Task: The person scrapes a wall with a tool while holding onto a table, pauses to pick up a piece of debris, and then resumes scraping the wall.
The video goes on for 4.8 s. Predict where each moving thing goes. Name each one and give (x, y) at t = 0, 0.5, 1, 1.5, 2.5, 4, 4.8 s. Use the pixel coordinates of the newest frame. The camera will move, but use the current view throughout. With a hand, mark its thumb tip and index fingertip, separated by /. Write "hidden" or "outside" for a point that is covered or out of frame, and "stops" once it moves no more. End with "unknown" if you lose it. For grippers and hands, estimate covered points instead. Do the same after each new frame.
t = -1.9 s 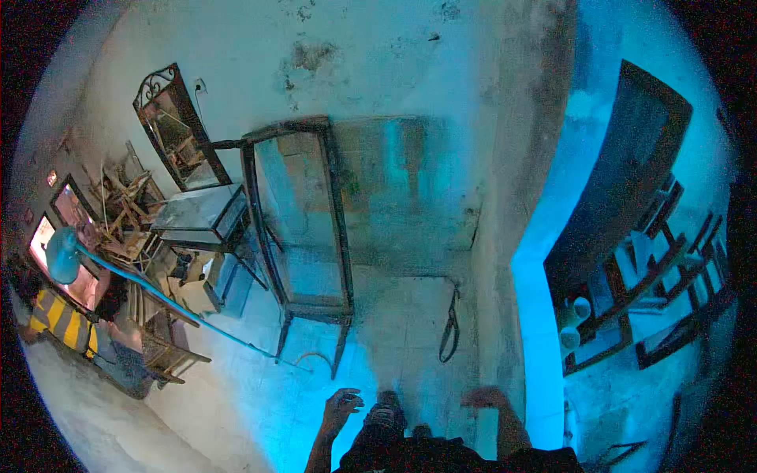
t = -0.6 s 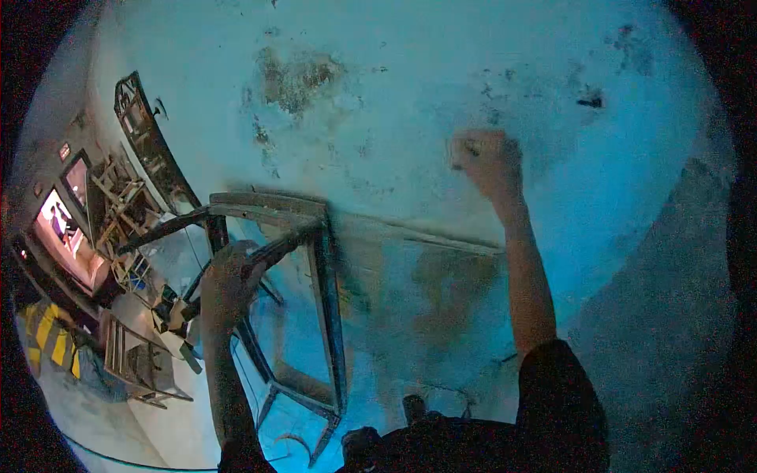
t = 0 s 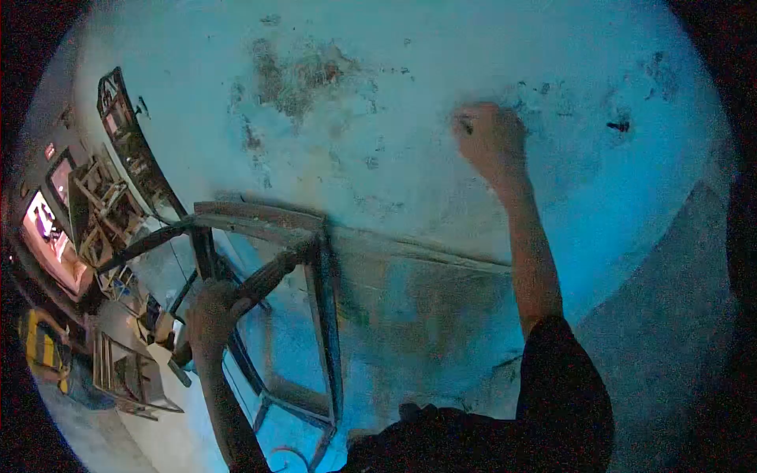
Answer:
small flat scraper: (462, 122) (457, 131) (463, 130) (469, 132) (450, 133) (394, 382) (410, 374)
right hand: (461, 122)/(457, 114) (457, 130)/(458, 124) (455, 128)/(456, 125) (470, 124)/(470, 122) (443, 129)/(449, 124) (389, 390)/(387, 383) (407, 368)/(408, 365)

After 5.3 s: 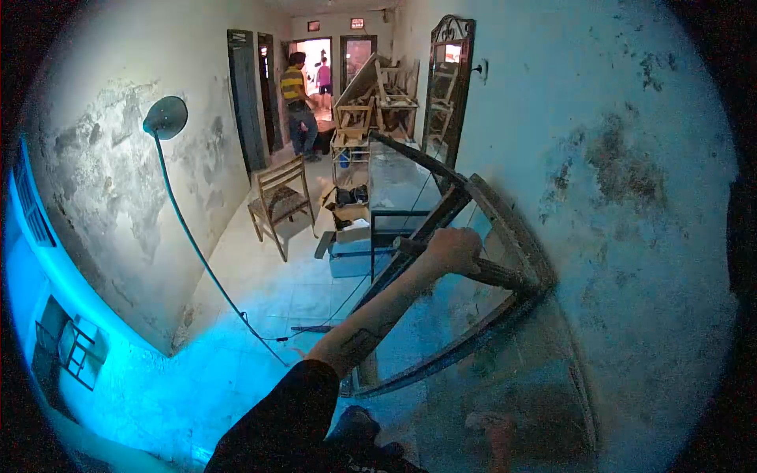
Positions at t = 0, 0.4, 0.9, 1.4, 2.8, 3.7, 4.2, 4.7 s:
small flat scraper: (474, 421) (579, 381) (709, 324) (687, 296) (682, 297) (655, 308) (488, 401) (433, 429)
left hand: (475, 269)/(469, 253) (480, 279)/(463, 264) (487, 278)/(472, 263) (486, 280)/(470, 263) (482, 277)/(467, 260) (482, 277)/(467, 260) (443, 408)/(461, 387) (413, 434)/(428, 417)
right hand: (490, 416)/(492, 415) (594, 386)/(607, 380) (715, 322)/(719, 317) (685, 297)/(686, 296) (681, 293)/(682, 294) (657, 299)/(664, 297) (478, 401)/(485, 395) (441, 426)/(442, 423)

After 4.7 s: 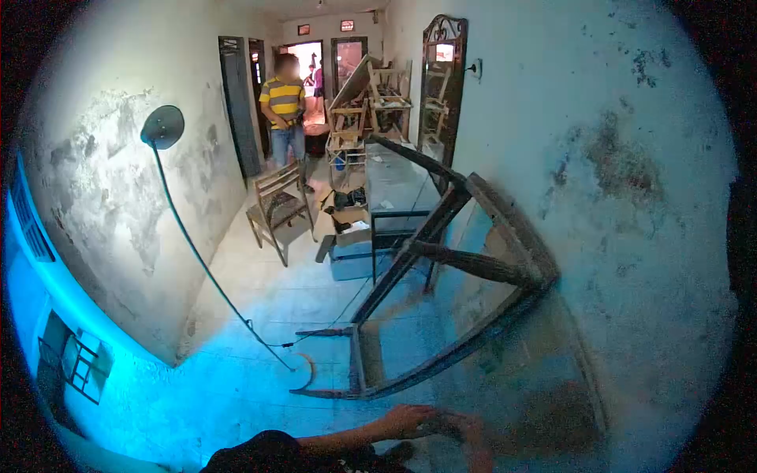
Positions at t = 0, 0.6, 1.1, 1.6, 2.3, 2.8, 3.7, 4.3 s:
small flat scraper: (447, 426) (382, 437) (678, 306) (674, 285) (668, 281) (675, 291) (592, 329) (458, 413)
left hand: (429, 431)/(443, 413) (357, 454)/(371, 429) (384, 427)/(388, 417) (431, 401)/(433, 392) (427, 367)/(431, 362) (425, 361)/(432, 357) (421, 363)/(429, 358) (450, 395)/(452, 391)
right hand: (454, 422)/(455, 419) (391, 431)/(394, 429) (681, 301)/(680, 300) (675, 282)/(678, 275) (670, 277)/(674, 276) (671, 280)/(675, 280) (601, 323)/(610, 317) (466, 405)/(474, 401)

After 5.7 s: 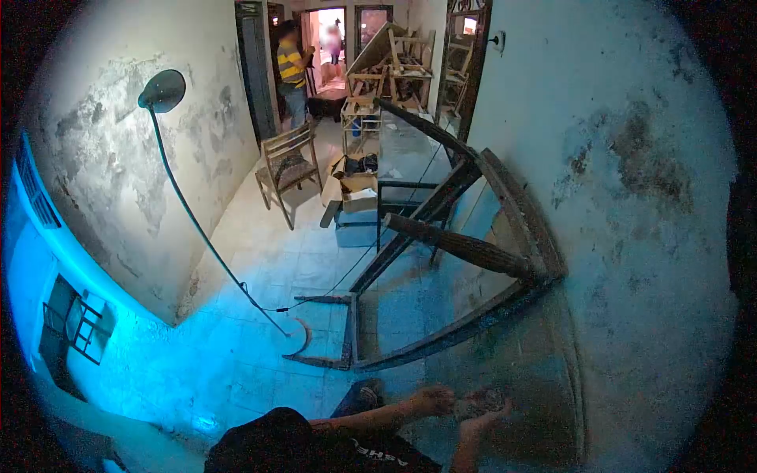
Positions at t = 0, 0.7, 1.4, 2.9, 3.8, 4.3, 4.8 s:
small flat scraper: (479, 404) (489, 399) (496, 392) (691, 336) (701, 338) (710, 335) (659, 356)
left hand: (443, 394)/(452, 397) (455, 395)/(459, 398) (458, 389)/(460, 389) (408, 386)/(424, 371) (440, 356)/(440, 353) (421, 372)/(428, 366) (438, 370)/(444, 360)
right hand: (507, 403)/(493, 392) (523, 392)/(505, 386) (529, 395)/(514, 380) (690, 351)/(701, 348) (696, 380)/(710, 350) unknown

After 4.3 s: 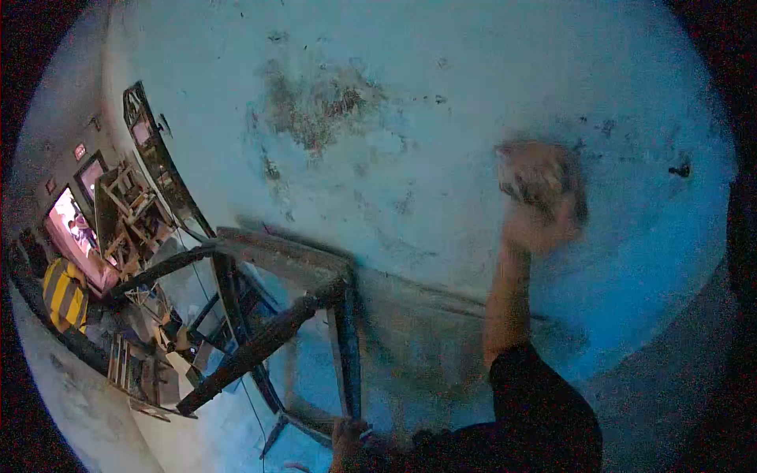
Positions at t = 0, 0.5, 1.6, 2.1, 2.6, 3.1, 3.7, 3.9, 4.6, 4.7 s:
small flat scraper: (532, 175) (492, 247) (362, 416) (360, 430) (384, 394) (369, 417) (323, 461) (412, 335) (481, 164) (523, 160)
left hand: (358, 431)/(357, 422) (348, 440)/(345, 426) (340, 437)/(339, 423) (335, 440)/(333, 432) (347, 437)/(342, 429) (341, 430)/(336, 422) (302, 471)/(292, 457) (292, 471)/(281, 456) (325, 461)/(327, 447) (324, 456)/(325, 443)
right hand: (573, 203)/(530, 165) (540, 257)/(505, 214) (363, 431)/(355, 424) (382, 419)/(375, 409) (417, 362)/(418, 351) (391, 431)/(381, 411) (339, 447)/(338, 434) (417, 351)/(424, 336) (488, 155)/(493, 150) (505, 160)/(511, 153)

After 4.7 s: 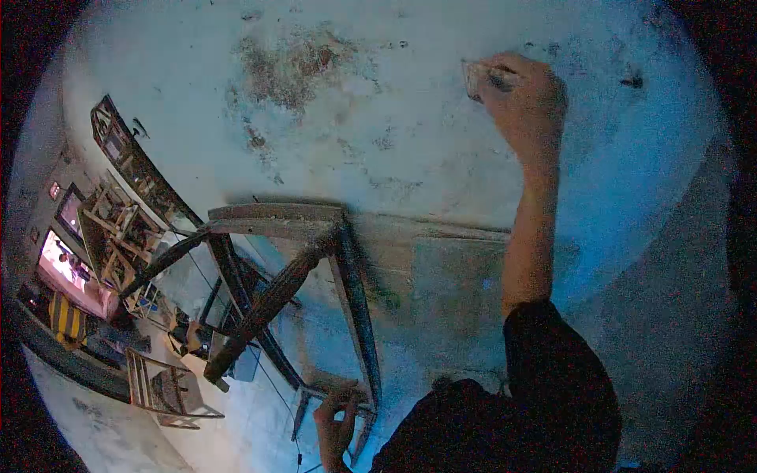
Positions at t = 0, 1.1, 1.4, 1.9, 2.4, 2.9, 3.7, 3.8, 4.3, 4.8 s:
small flat scraper: (480, 78) (447, 92) (441, 87) (429, 96) (435, 102) (453, 118) (454, 99) (428, 100) (444, 101) (438, 101)
left hand: (354, 398)/(353, 383) (367, 394)/(370, 387) (367, 397)/(367, 388) (364, 398)/(362, 389) (361, 402)/(361, 393) (360, 418)/(358, 403) stops
right hand: (465, 80)/(470, 75) (447, 92)/(451, 90) (447, 90)/(451, 86) (442, 95)/(443, 89) (431, 100)/(436, 92) (436, 115)/(438, 105) (439, 96)/(437, 86) (440, 97)/(436, 87) (446, 125)/(445, 112) (459, 106)/(460, 96)

